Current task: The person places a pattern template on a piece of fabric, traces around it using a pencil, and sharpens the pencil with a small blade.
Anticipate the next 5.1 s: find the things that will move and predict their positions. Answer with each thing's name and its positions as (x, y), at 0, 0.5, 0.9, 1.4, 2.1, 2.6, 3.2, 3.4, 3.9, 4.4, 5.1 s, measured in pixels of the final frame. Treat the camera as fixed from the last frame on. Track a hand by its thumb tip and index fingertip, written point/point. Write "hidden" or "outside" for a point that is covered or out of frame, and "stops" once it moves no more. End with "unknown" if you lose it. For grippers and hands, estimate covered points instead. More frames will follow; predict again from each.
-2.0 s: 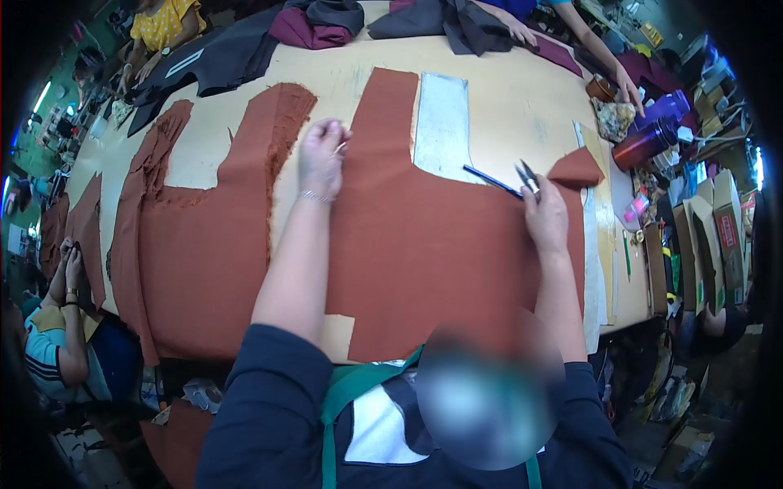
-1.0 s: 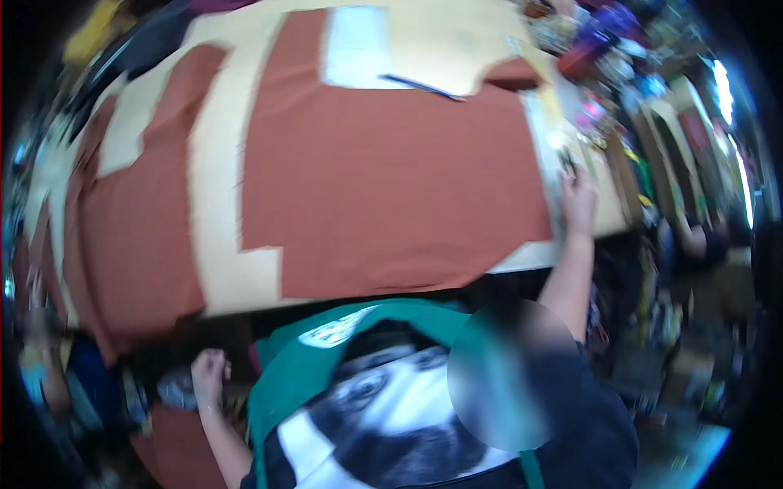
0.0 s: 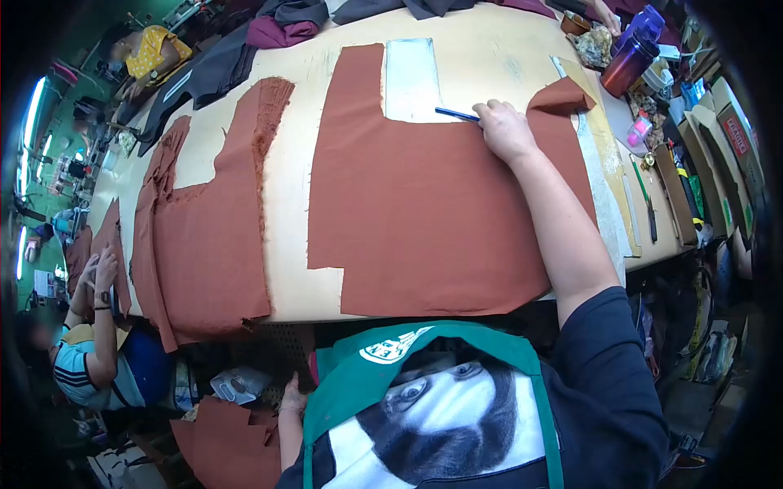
rust-red U-cut fabric panel: (428, 208) (428, 208) (428, 208) (457, 210) (445, 210) (454, 198) (451, 196) (452, 194) (459, 197) (444, 195) (454, 198)
blue pencil: (465, 116) (563, 107) (588, 143) (603, 149) (550, 63) (576, 24) (563, 233) (546, 222) (576, 252) (545, 131) (543, 136)
left hand: (312, 395)/(294, 374) (291, 358)/(292, 334) (337, 239)/(332, 208) (343, 163)/(333, 138) (350, 165)/(337, 143) (351, 137)/(338, 118) (377, 190)/(357, 157) (377, 207)/(357, 175) (386, 224)/(363, 190) (361, 102)/(342, 100) (339, 73)/(336, 66)
right hand: (483, 122)/(480, 112) (569, 108)/(558, 104) (588, 137)/(581, 138) (598, 143)/(597, 145) (529, 61)/(536, 72) (562, 30)/(576, 28) (551, 257)/(567, 258) (544, 234)/(564, 229) (566, 262)/(583, 245) (557, 139)/(554, 130) (554, 140)/(550, 125)

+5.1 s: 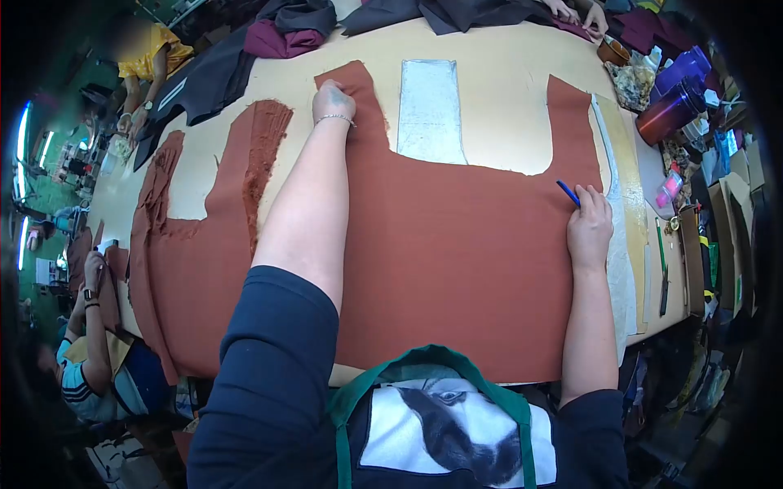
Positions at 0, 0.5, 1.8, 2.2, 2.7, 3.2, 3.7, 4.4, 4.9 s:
rust-red U-cut fabric panel: (465, 257) (462, 257) (474, 261) (474, 261) (474, 261) (481, 252) (469, 258) (469, 258) (469, 247)
blue pencil: (570, 194) (568, 193) (653, 184) (655, 273) (687, 249) hidden (737, 290) (700, 388) (694, 399)
grey pattern template with yellow taped edge: (429, 115) (429, 115) (429, 115) (619, 299) (642, 308) (663, 225) (721, 228) (708, 300) (706, 211)
left hand: (345, 98)/(342, 88) (384, 166)/(364, 138) (403, 224)/(381, 183) (410, 251)/(386, 202) (428, 297)/(406, 240) (431, 306)/(404, 242) (440, 322)/(412, 260) (495, 130)/(491, 108) (511, 95)/(529, 88)
right hand: (583, 207)/(581, 188) (580, 207)/(581, 188) (641, 194)/(647, 195) (642, 279)/(650, 282) (666, 258)/(662, 247) (734, 182)/(733, 176) (731, 251)/(731, 250) (705, 351)/(710, 348) (698, 367)/(707, 363)

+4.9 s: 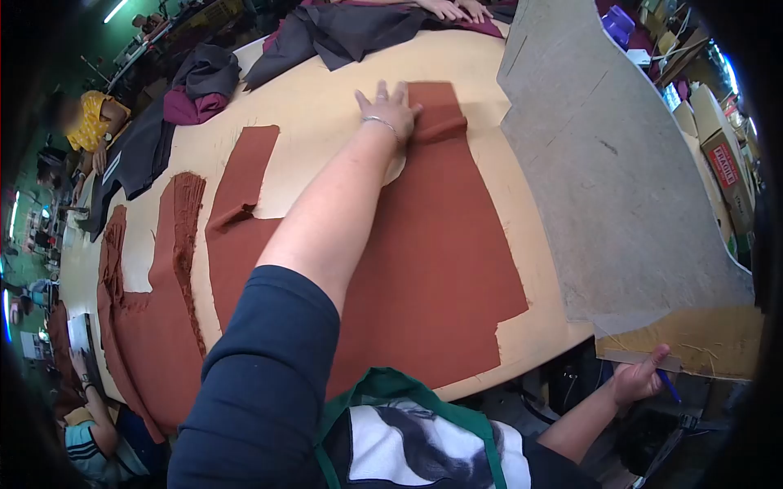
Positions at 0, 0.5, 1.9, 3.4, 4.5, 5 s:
rust-red U-cut fabric panel: (385, 279) (361, 277) (355, 286) (352, 277) stops
blue pencil: (668, 384) (670, 379) (673, 389) (700, 417) (714, 401) (700, 448)
grey pattern template with yellow taped edge: (618, 196) (551, 305) outside outside (418, 482) (661, 299)
left hand: (398, 119)/(419, 105) (224, 182)/(208, 174) (343, 379)/(319, 322) (324, 366)/(290, 326) (333, 225)/(325, 201) (449, 165)/(424, 132)
right hand: (664, 350)/(676, 342) (667, 342)/(672, 335) (670, 353)/(677, 341) (700, 390)/(703, 371) (713, 383)/(711, 357) (707, 427)/(708, 404)

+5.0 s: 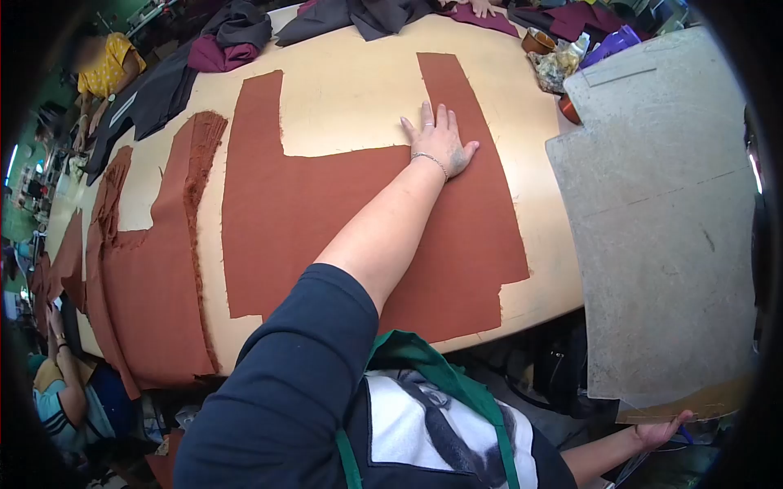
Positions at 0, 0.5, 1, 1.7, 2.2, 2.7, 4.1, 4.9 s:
blue pencil: (685, 434) (683, 315) (529, 193) (498, 197) (498, 198) (508, 199) (521, 195) (528, 188)
grey pattern template with yellow taped edge: (661, 238) (500, 215) (357, 267) (364, 263) (372, 264) (375, 262) (359, 260) (366, 254)
left hand: (471, 139)/(452, 108) (205, 108)/(294, 109) (219, 238)/(214, 210) (253, 237)/(229, 196) (254, 240)/(227, 195) (253, 236)/(226, 196) (262, 248)/(225, 208) (264, 248)/(222, 211)
right hand: (692, 413)/(691, 394) (669, 318)/(655, 299) (507, 206)/(513, 201) (491, 204)/(511, 208) (492, 214)/(514, 213) (494, 214)/(508, 209) (505, 207)/(516, 183) (511, 201)/(522, 182)

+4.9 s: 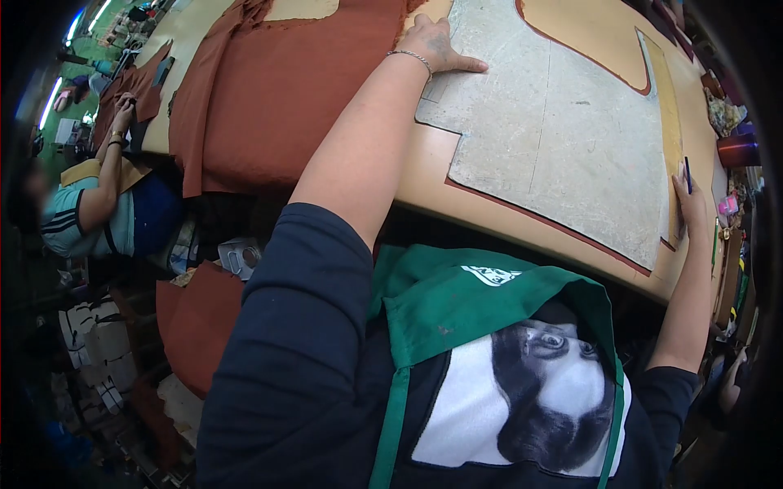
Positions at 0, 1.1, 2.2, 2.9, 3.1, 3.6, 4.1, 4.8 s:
blue pencil: (688, 176) (685, 179) (686, 181) (687, 183) (689, 185) (582, 188) (517, 191) (565, 219)
left hand: (486, 74)/(441, 27) (483, 71)/(451, 27) (481, 72)/(455, 31) (483, 74)/(448, 28) (481, 73)/(450, 23) (492, 170)/(482, 105) (483, 171)/(483, 102) unknown
right hand: (674, 177)/(682, 170) (671, 184)/(679, 177) (673, 187)/(681, 173) (673, 189)/(683, 172) (675, 187)/(685, 176) (579, 180)/(556, 182) (480, 184)/(488, 185) (530, 209)/(533, 209)

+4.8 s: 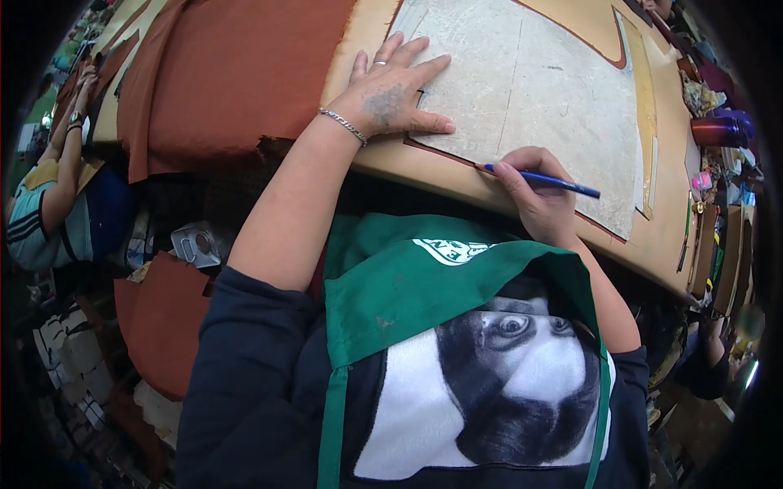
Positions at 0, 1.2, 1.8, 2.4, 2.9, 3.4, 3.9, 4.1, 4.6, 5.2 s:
blue pencil: (538, 180) (672, 262) (474, 138) (634, 232) (645, 255) (621, 233) (656, 255) (655, 233) (652, 159) (618, 58)
right hand: (500, 169)/(503, 170) (657, 245)/(660, 247) (424, 139)/(442, 140) (611, 223)/(617, 224) (629, 238)/(632, 240) (598, 220)/(600, 225) (648, 241)/(648, 243) (649, 219)/(645, 220) (645, 143)/(640, 150) (611, 44)/(604, 51)

